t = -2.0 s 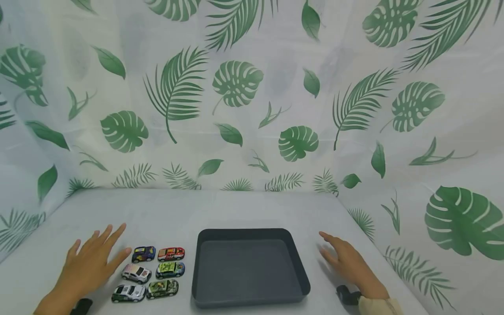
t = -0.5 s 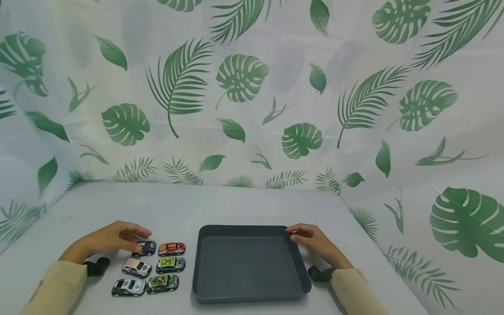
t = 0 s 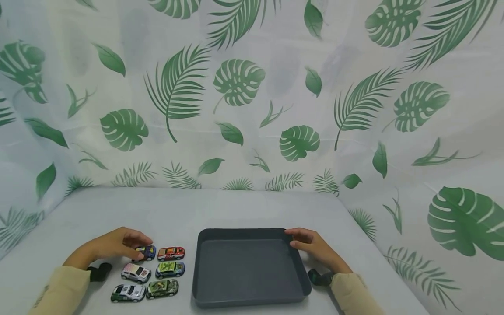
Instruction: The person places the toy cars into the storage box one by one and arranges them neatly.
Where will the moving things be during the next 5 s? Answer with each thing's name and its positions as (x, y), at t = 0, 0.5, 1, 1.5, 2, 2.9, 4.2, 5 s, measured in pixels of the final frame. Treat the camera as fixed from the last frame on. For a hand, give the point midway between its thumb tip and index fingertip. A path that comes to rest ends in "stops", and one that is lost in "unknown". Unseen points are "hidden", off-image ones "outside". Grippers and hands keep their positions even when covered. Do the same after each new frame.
dark blue toy car: (144, 253) (144, 253) (146, 246) (150, 236) (158, 232) (172, 228) (195, 227) (209, 227)
left hand: (156, 249) (153, 251) (157, 245) (162, 234) (169, 232) (183, 226) (207, 227) (221, 225)

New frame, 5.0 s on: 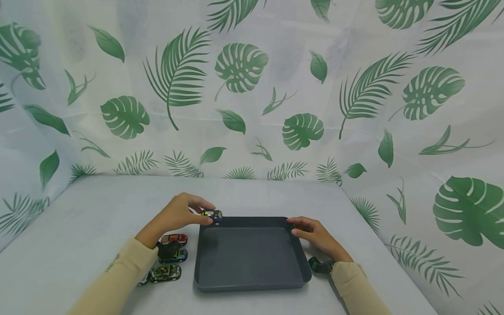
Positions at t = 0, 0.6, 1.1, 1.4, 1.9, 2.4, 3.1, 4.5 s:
dark blue toy car: (211, 216) (221, 214) (230, 216) (237, 219) (247, 223) (257, 225) (268, 229) (273, 235)
left hand: (223, 215) (231, 212) (240, 214) (247, 218) (257, 221) (267, 224) (278, 227) (282, 233)

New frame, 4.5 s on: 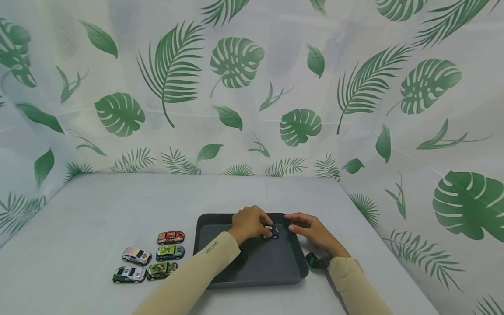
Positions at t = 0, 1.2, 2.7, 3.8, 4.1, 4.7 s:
left hand: (280, 230) (275, 225) (253, 224) (217, 221) (206, 221) (189, 225)

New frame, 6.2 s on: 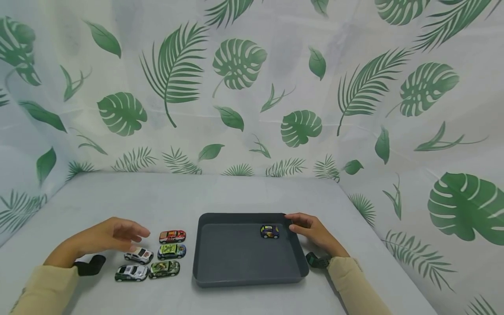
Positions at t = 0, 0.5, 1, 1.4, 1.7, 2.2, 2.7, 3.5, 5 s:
white and pink toy car: (139, 255) (139, 255) (139, 254) (140, 254) (140, 253) (142, 247) (143, 236) (150, 228) (175, 224)
left hand: (152, 240) (149, 248) (149, 252) (150, 252) (150, 251) (151, 246) (154, 235) (161, 228) (185, 225)

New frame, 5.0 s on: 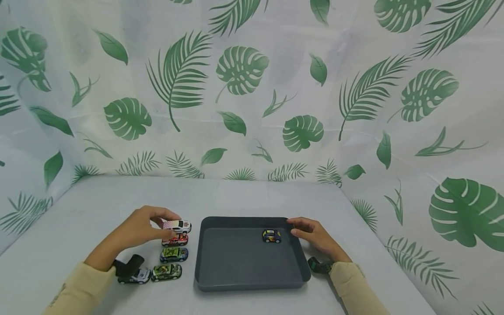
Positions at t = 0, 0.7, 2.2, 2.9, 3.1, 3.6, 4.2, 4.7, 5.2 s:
white and pink toy car: (177, 227) (190, 222) (225, 221) (239, 224) (243, 225) (252, 230) (262, 234) (268, 237) (273, 242)
left hand: (187, 228) (201, 224) (234, 221) (247, 226) (251, 226) (260, 231) (268, 235) (276, 238) (282, 242)

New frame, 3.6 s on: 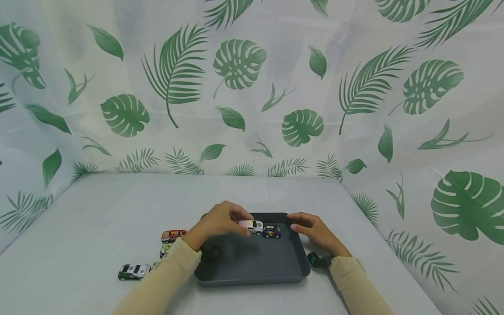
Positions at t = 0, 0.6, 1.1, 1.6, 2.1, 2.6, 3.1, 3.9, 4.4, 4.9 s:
white and pink toy car: (251, 227) (261, 230) (267, 233) (273, 238) (276, 244) stops
left hand: (259, 227) (268, 231) (276, 234) (282, 238) (284, 244) (283, 244) (277, 241) (255, 242) (241, 242) (225, 241)

